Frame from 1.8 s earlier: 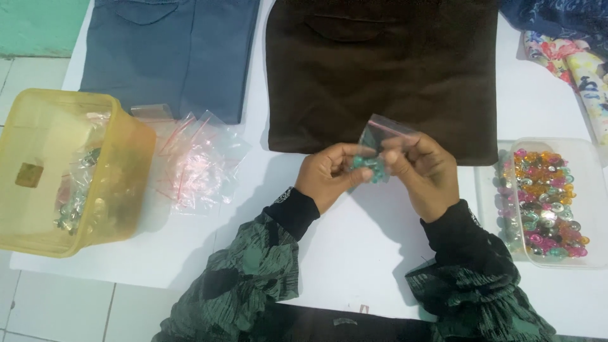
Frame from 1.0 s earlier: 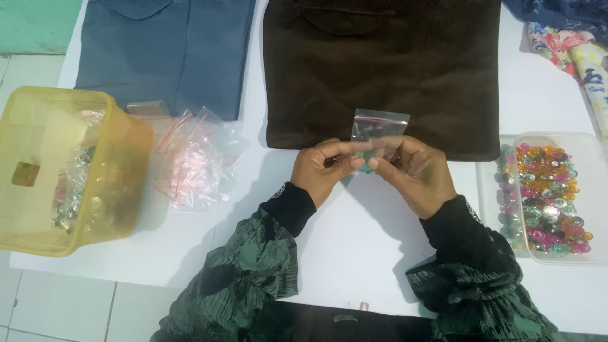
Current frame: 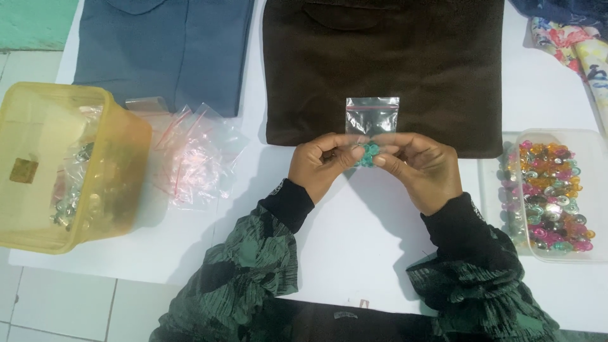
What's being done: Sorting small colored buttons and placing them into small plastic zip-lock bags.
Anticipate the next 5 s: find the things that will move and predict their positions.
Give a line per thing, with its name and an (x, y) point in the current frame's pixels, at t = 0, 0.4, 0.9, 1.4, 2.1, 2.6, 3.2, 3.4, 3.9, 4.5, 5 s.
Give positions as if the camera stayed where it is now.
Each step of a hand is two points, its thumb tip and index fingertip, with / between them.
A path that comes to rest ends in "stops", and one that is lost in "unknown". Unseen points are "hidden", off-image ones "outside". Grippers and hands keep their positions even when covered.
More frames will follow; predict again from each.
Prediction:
small zip-lock bag of teal buttons: (371, 134) (368, 138) (363, 138) (371, 147) (364, 162) (54, 216) (79, 217) (87, 218) (111, 219) hidden hidden
left hand: (363, 152)/(362, 141) (374, 165)/(368, 150) (372, 173)/(365, 140) (364, 154)/(366, 146) (373, 164)/(370, 140) (151, 170)/(133, 132) (136, 129)/(143, 122) (124, 123)/(132, 107) (336, 171)/(349, 147) (521, 162)/(515, 155) (553, 171)/(568, 170)
right hand: (370, 160)/(376, 139) (375, 152)/(379, 141) (367, 157)/(374, 142) (372, 151)/(375, 142) (390, 150)/(391, 148) (168, 170)/(162, 110) (162, 167)/(130, 144) (185, 189)/(166, 175) (440, 224)/(440, 208) (532, 207)/(532, 197) (569, 214)/(565, 208)

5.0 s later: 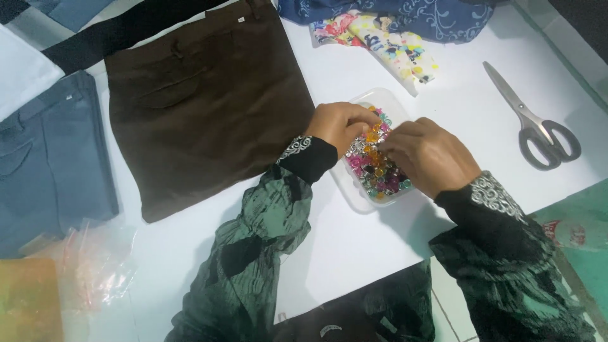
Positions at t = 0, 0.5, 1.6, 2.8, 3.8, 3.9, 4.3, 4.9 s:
left hand: (369, 125)/(378, 119) (369, 135)/(380, 132) (365, 129)/(384, 110) (367, 123)/(370, 123) (355, 140)/(358, 132) (356, 143)/(354, 135) (371, 136)/(373, 137) (378, 135)/(374, 126)
right hand: (388, 154)/(384, 151) (374, 160)/(366, 151) (390, 145)/(383, 137) (415, 119)/(403, 103) (379, 133)/(376, 129) (380, 131)/(379, 127) (399, 104)/(393, 102) (398, 117)/(392, 114)

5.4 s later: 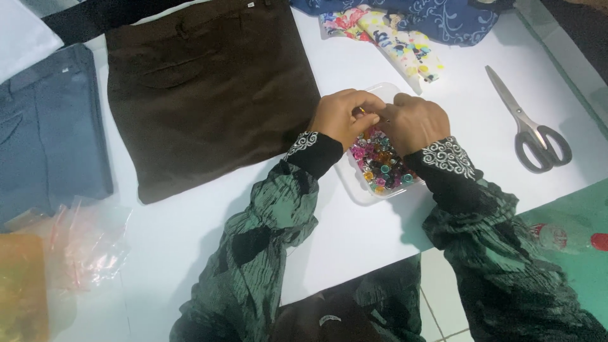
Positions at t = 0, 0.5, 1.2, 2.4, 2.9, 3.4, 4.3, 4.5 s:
bunch of orange buttons: (359, 112) (289, 169) (249, 192) (236, 187) (253, 193) stops
pink button: hidden hidden hidden (248, 187) (264, 192) hidden hidden hidden
left hand: (378, 116)/(382, 106) (298, 171)/(299, 159) (267, 191)/(268, 178) (258, 200)/(249, 169) (264, 213)/(246, 167) (363, 132)/(373, 120) (365, 121)/(363, 120) (369, 120)/(381, 115)
right hand: (387, 119)/(386, 117) (376, 126)/(375, 120) (367, 118)/(369, 117) (253, 193)/(248, 184) (267, 193)/(267, 187) (376, 135)/(370, 126) (379, 135)/(372, 130) (388, 135)/(382, 123)

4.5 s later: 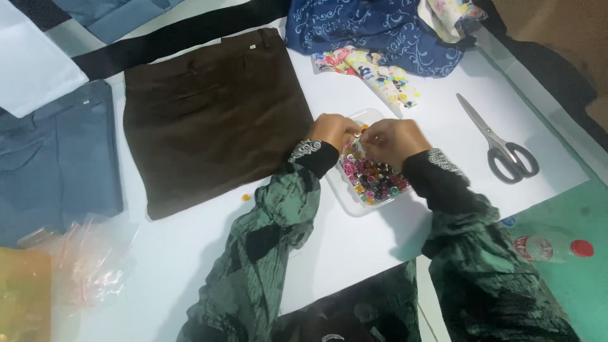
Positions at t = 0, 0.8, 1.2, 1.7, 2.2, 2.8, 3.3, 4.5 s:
bunch of orange buttons: (247, 198) (247, 198) (228, 195) (235, 194) (248, 194) (250, 194) (249, 195) (255, 197)
left hand: (351, 136)/(361, 131) (268, 161)/(269, 146) (231, 199)/(234, 185) (238, 215)/(233, 184) (241, 216)/(232, 186) (242, 214)/(234, 185) (241, 212)/(234, 184) (233, 206)/(231, 190)
right hand: (367, 148)/(362, 137) (305, 177)/(301, 163) (247, 192)/(242, 193) (253, 192)/(241, 183) (262, 194)/(252, 185) (251, 202)/(245, 194) (245, 194)/(244, 186) (353, 152)/(353, 142)

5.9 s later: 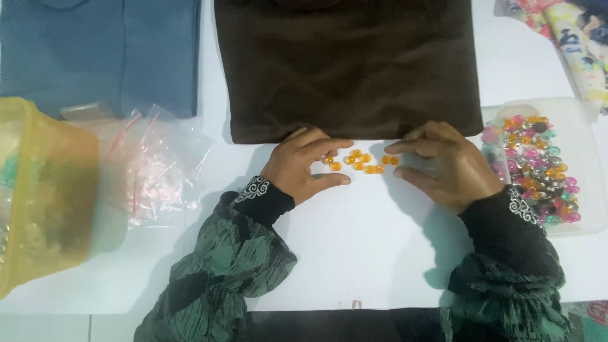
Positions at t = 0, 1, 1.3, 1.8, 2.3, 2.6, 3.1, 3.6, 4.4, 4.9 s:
bunch of orange buttons: (361, 161) (357, 164) (357, 164) (355, 165) (354, 171) (354, 175) (358, 176) (359, 176) (360, 176) hidden
left hand: (346, 178)/(350, 146) (346, 181)/(350, 148) (346, 183)/(351, 149) (346, 188)/(352, 144) (326, 140)/(340, 130) (334, 151)/(346, 143) (348, 188)/(353, 166) (348, 182)/(351, 166) (359, 178)/(364, 143) (187, 210)/(130, 185)
right hand: (397, 169)/(393, 152) (376, 173)/(374, 169) (371, 168)/(359, 153) (353, 184)/(350, 155) (329, 182)/(321, 173) (343, 191)/(338, 167) (370, 189)/(357, 156) (374, 182)/(360, 161) (383, 166)/(371, 152) (285, 205)/(269, 188)

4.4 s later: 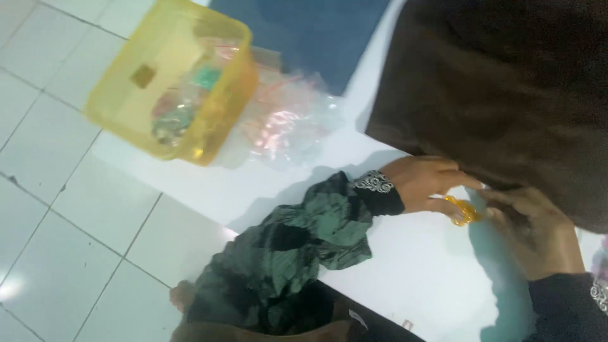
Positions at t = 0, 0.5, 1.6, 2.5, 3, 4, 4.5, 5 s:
empty clear zip-lock bag: hidden hidden (289, 150) (354, 181) (465, 161) (450, 163) (433, 171) (424, 181)
left hand: (460, 212)/(481, 184) (301, 164)/(276, 122) (263, 155)/(259, 147) (342, 165)/(344, 148) (464, 152)/(468, 148) (442, 167)/(446, 159) (436, 169)/(449, 161) (426, 178)/(432, 170)
right hand: (490, 213)/(483, 195) (392, 201)/(391, 179) (293, 146)/(291, 144) (360, 184)/(361, 178) (462, 171)/(465, 164) (430, 183)/(449, 171) (426, 182)/(429, 181) (432, 185)/(435, 172)

